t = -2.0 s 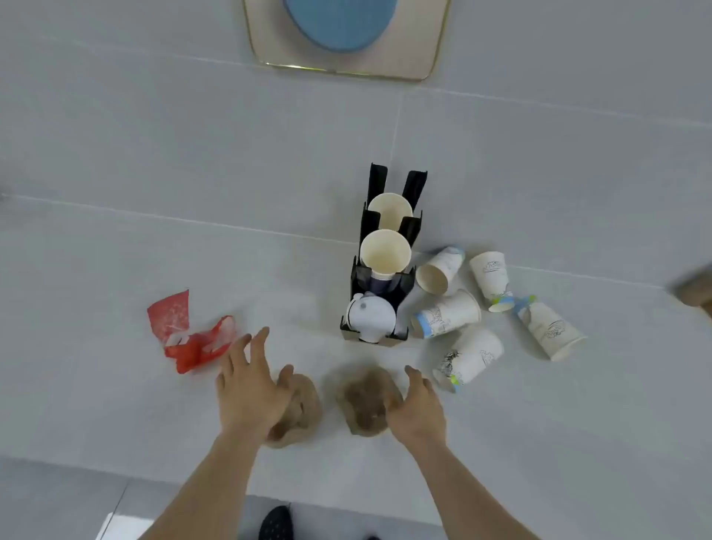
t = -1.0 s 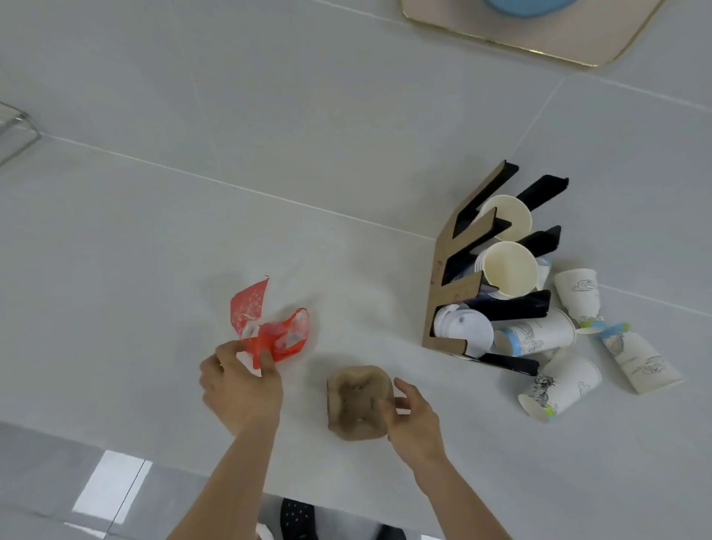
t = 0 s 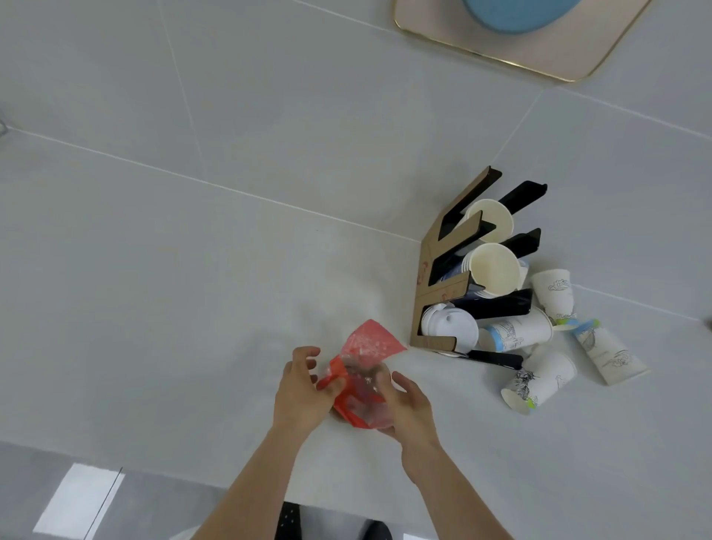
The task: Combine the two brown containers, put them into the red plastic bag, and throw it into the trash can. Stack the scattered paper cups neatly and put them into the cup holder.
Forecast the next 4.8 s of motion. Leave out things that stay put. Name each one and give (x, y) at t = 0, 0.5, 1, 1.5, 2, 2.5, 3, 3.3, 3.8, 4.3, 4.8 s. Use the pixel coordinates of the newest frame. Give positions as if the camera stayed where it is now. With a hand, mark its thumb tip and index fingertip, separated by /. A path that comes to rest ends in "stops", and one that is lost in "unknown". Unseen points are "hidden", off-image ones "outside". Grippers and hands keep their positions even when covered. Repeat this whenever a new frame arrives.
brown pulp cup tray: (365, 390) (356, 416) outside outside hidden hidden hidden hidden hidden hidden hidden
red plastic bag: (360, 376) (341, 407) outside outside outside hidden hidden hidden hidden hidden hidden
white printed paper cup: (540, 381) (540, 381) (540, 381) (540, 381) (540, 381) (540, 381) (540, 381) (540, 381) (550, 376) (550, 370) (562, 370)
white printed paper cup: (610, 353) (610, 353) (610, 353) (610, 353) (610, 353) (610, 353) (610, 353) (610, 353) (610, 353) (608, 354) (641, 326)
left hand: (346, 378)/(320, 353) (310, 431)/(303, 417) outside outside outside (219, 463)/(141, 385) (593, 408)/(565, 328) (646, 412)/(629, 357) (575, 393)/(551, 342) (590, 402)/(562, 354) (599, 402)/(574, 345)
right hand: (381, 370)/(383, 375) (367, 428)/(373, 393) outside outside outside (290, 446)/(310, 357) (619, 403)/(637, 367) (638, 410)/(649, 385) (593, 375)/(575, 381) (657, 368)/(654, 387) outside/(708, 350)

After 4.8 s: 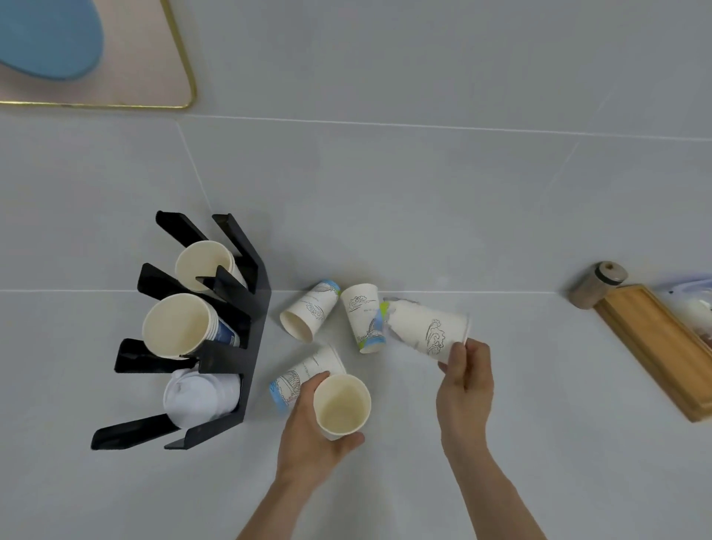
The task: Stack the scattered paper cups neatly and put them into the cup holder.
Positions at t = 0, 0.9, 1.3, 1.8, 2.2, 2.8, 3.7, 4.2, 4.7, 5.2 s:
white printed paper cup: (342, 407) (319, 409) (318, 403) (321, 401) (319, 395) (321, 390) (317, 391) (318, 390) (319, 390) (324, 386)
white printed paper cup: (427, 330) (321, 401) (319, 395) hidden hidden hidden hidden hidden hidden hidden
white printed paper cup: (306, 375) (306, 375) (345, 318) (318, 383) (317, 378) (320, 370) hidden hidden hidden hidden
white printed paper cup: (364, 316) (364, 316) (364, 316) (364, 316) (364, 314) (373, 325) (323, 373) (325, 374) (326, 375) (330, 371)
white printed paper cup: (309, 310) (309, 310) (309, 310) (309, 310) (309, 310) (309, 310) (309, 310) (309, 310) (311, 308) (340, 308)
left hand: (363, 442)/(331, 379) (337, 430)/(302, 366) (337, 422)/(302, 361) (349, 422)/(296, 346) (341, 408)/(306, 352) (342, 404)/(309, 345) (346, 398)/(305, 341) (341, 400)/(303, 342) (342, 401)/(304, 342) (349, 392)/(310, 336)
right hand: (460, 349)/(451, 350) (344, 380)/(346, 361) (385, 319)/(377, 332) (329, 402)/(340, 360) (363, 349)/(372, 334) (360, 331)/(375, 339) (329, 378)/(334, 341) (318, 316)/(309, 310) (313, 315)/(306, 304) (378, 287)/(353, 280)

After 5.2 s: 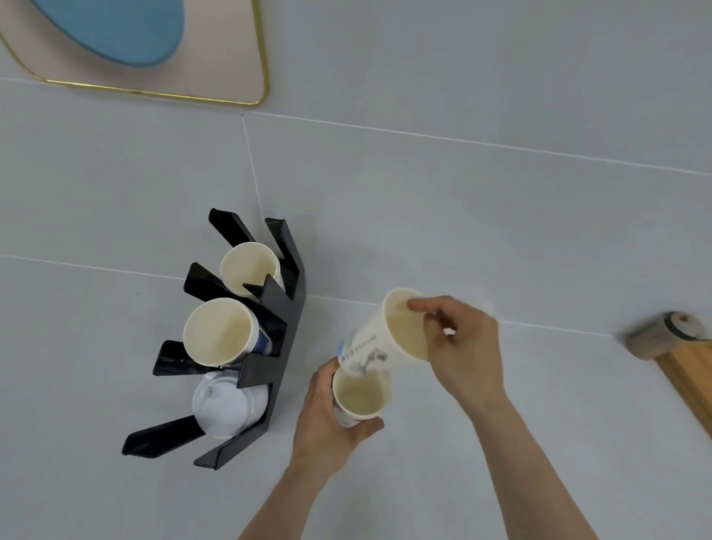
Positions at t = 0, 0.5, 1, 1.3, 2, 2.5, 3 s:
white printed paper cup: (356, 411) (358, 417) (362, 418) (367, 414) (224, 214) (220, 273) hidden
white printed paper cup: (385, 333) (362, 387) (365, 388) (370, 380) (226, 131) (225, 234) (234, 259)
left hand: (386, 427)/(351, 359) (334, 384)/(333, 367) (338, 382)/(339, 375) (340, 372)/(340, 367) (160, 92)/(165, 112) (190, 222)/(192, 217) (204, 259)/(213, 240)
right hand: (435, 320)/(409, 309) (384, 377)/(377, 356) (387, 381)/(381, 360) (398, 369)/(391, 360) (285, 129)/(261, 115) (264, 234)/(256, 223) (269, 267)/(260, 264)

